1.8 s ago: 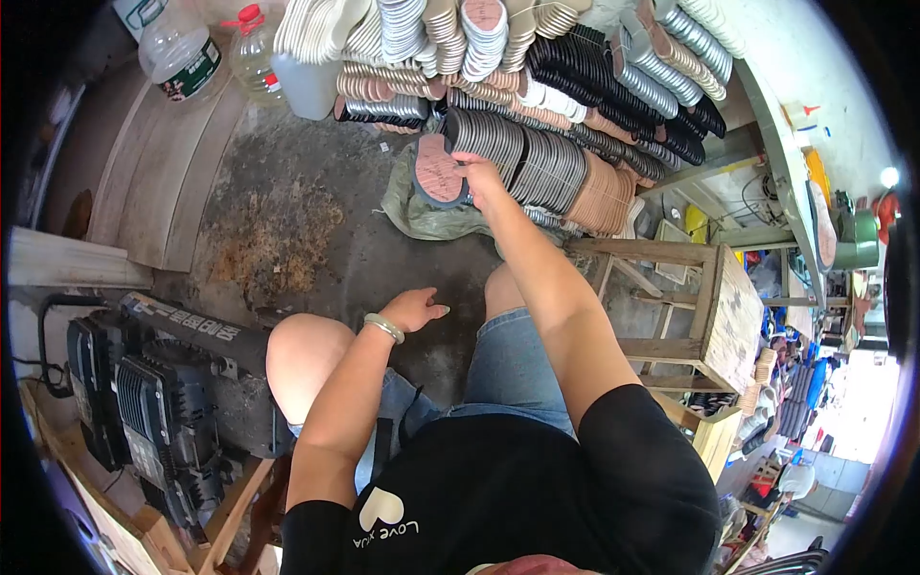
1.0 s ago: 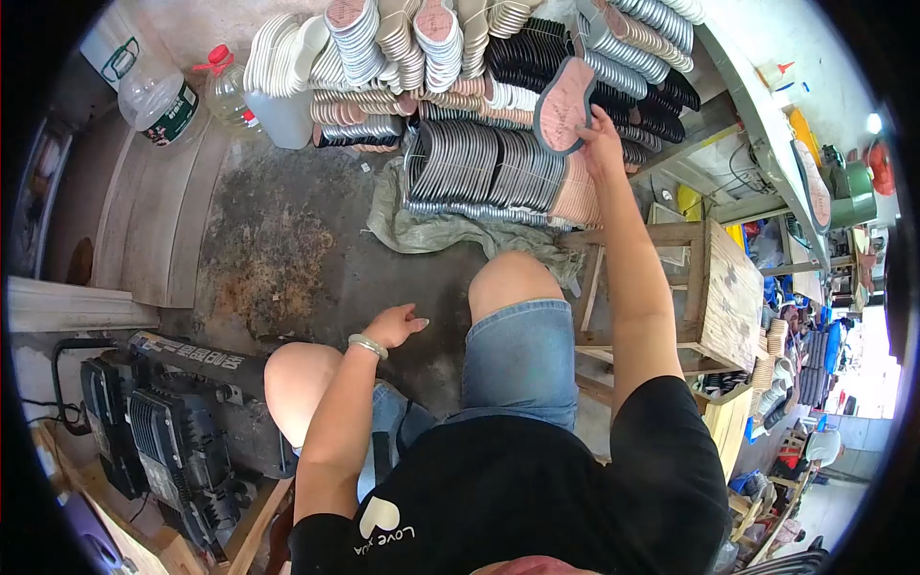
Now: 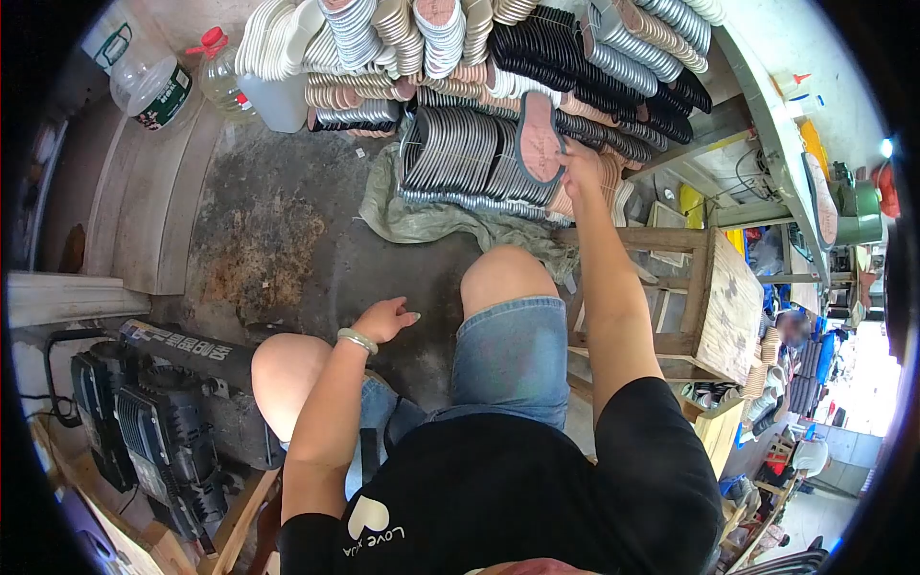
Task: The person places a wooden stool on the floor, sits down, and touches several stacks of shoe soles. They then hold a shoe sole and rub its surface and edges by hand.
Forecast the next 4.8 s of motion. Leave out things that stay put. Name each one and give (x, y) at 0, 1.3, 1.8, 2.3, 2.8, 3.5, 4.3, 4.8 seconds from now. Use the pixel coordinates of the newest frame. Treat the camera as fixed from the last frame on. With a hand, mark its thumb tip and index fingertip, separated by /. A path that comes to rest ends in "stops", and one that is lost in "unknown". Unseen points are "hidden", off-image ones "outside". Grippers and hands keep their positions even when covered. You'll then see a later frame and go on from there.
pink shoe sole with gray rim: (539, 138) (517, 159) (511, 158) (508, 161) (508, 161) (506, 162) (510, 185) (601, 189)
right hand: (556, 153)/(555, 144) (536, 165)/(535, 156) (526, 171)/(523, 156) (525, 175)/(530, 164) (525, 174)/(528, 161) (523, 173)/(525, 161) (529, 200)/(531, 185) (610, 205)/(615, 193)

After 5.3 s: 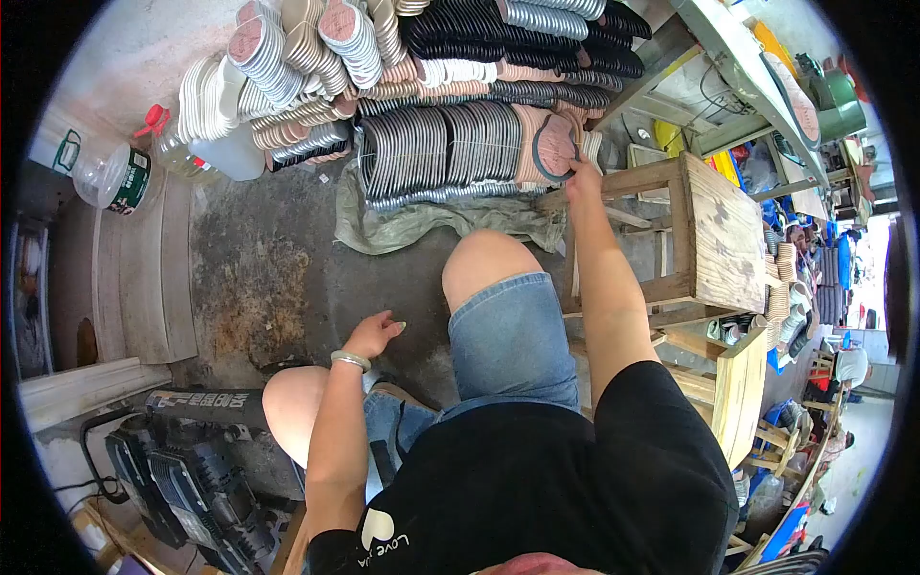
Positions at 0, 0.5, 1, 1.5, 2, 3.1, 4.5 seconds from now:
pink shoe sole with gray rim: (556, 147) (549, 142) (543, 138) (531, 115) (536, 106) (539, 77) (577, 8)
right hand: (571, 158)/(575, 148) (567, 154)/(568, 143) (559, 147)/(559, 135) (551, 129)/(550, 115) (555, 120)/(553, 106) (559, 99)/(560, 81) (599, 45)/(606, 26)

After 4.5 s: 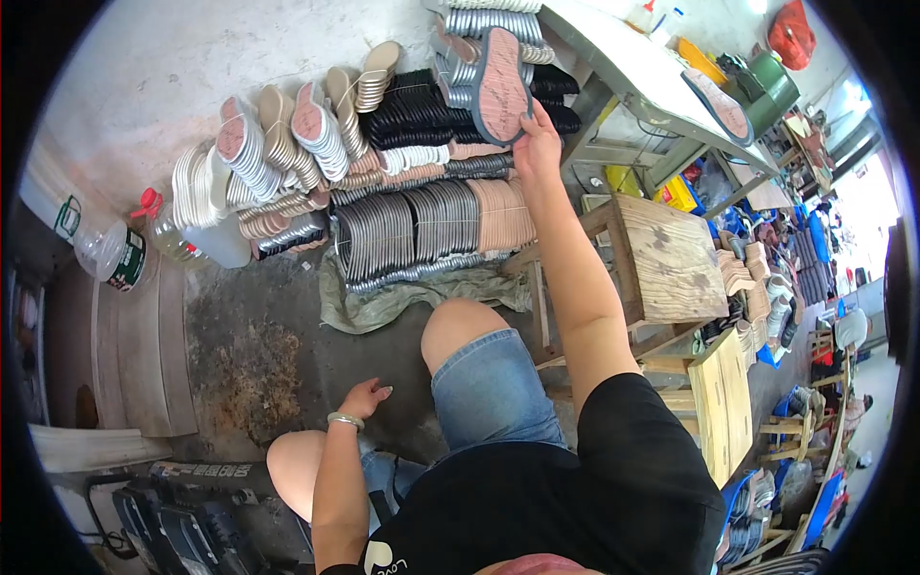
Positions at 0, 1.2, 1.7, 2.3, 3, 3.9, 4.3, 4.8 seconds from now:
pink shoe sole with gray rim: (500, 88) (542, 157) (565, 145) (541, 175) (541, 181) (512, 213) (516, 208) (522, 211)
right hand: (523, 118)/(527, 98) (556, 184)/(563, 166) (578, 166)/(584, 153) (555, 198)/(559, 184) (554, 199)/(558, 187) (530, 225)/(531, 210) stops

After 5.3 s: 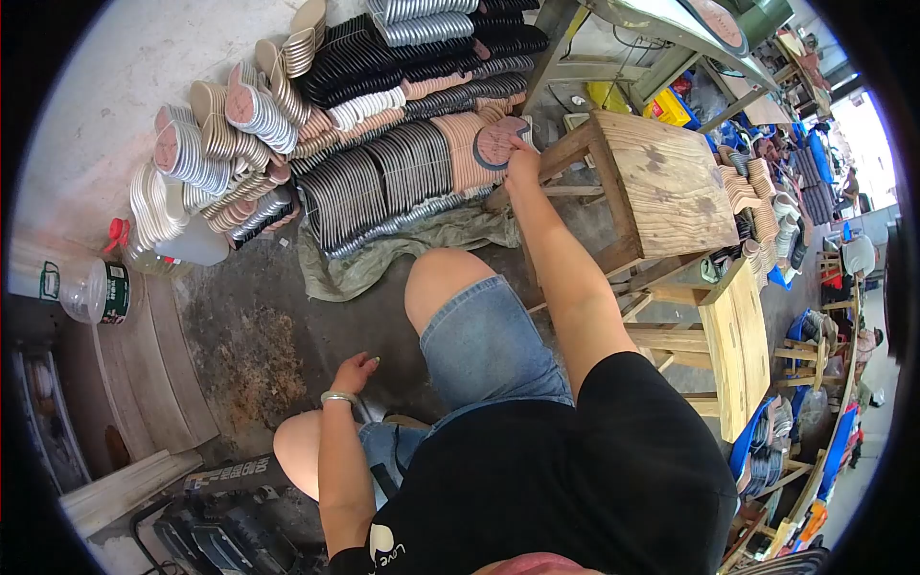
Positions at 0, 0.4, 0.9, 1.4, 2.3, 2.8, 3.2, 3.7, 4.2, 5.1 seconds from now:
pink shoe sole with gray rim: (497, 142) (495, 146) (513, 122) (469, 185) (471, 234) (479, 237) (479, 239) (466, 242) (469, 224) (466, 244)
right hand: (512, 153)/(508, 137) (510, 156)/(504, 140) (528, 127)/(526, 112) (492, 184)/(483, 172) (496, 243)/(485, 231) (500, 238)/(490, 229) (502, 243)/(492, 233) (480, 254)/(475, 238) (489, 237)/(477, 221) (479, 250)/(471, 243)

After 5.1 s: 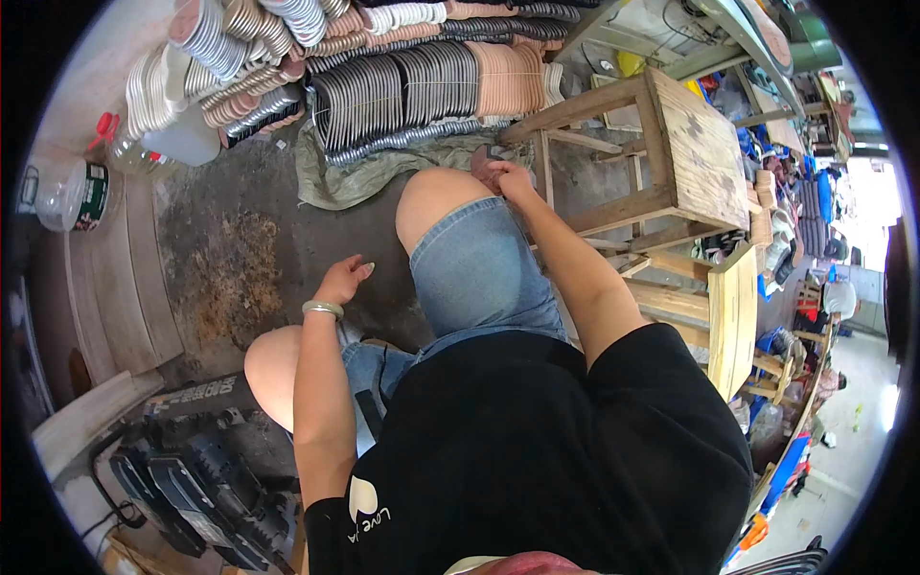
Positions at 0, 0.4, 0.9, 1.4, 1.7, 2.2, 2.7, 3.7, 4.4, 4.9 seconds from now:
pink shoe sole with gray rim: (483, 167) (486, 167) (497, 153) (469, 153) (462, 151) (461, 153) (463, 152) (454, 131) (354, 174) (352, 167)
right hand: (495, 174)/(488, 167) (495, 175)/(489, 168) (508, 159)/(499, 150) (487, 162)/(477, 156) (479, 162)/(472, 154) (479, 163)/(470, 155) (476, 164)/(468, 155) (477, 146)/(468, 132) (393, 167)/(370, 165) (381, 177)/(375, 178)

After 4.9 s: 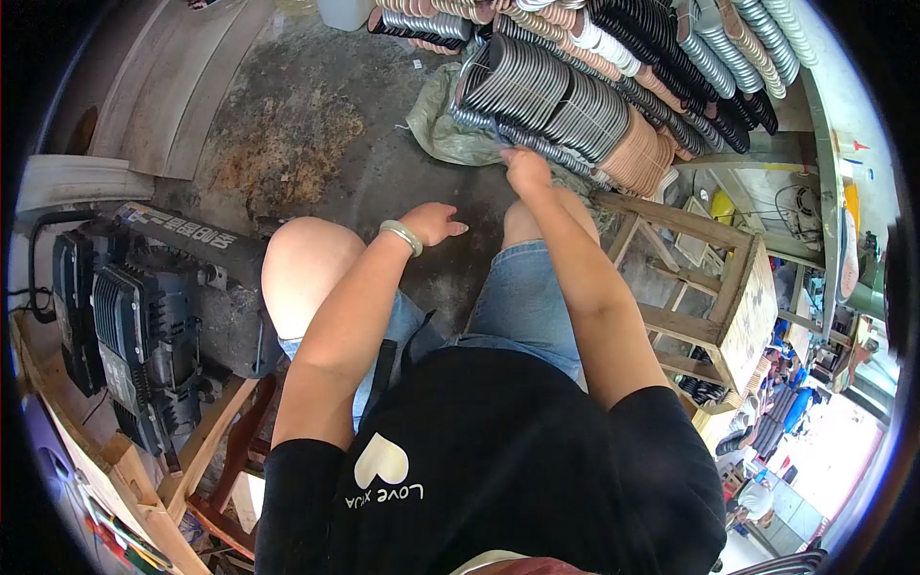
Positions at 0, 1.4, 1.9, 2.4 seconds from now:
pink shoe sole with gray rim: (490, 134) (455, 237) (454, 242) (449, 243)
left hand: (463, 228)/(452, 210) outside outside outside/(785, 481)
right hand: (509, 161)/(501, 157) (469, 228)/(450, 231) (465, 234)/(448, 236) (460, 243)/(447, 244)

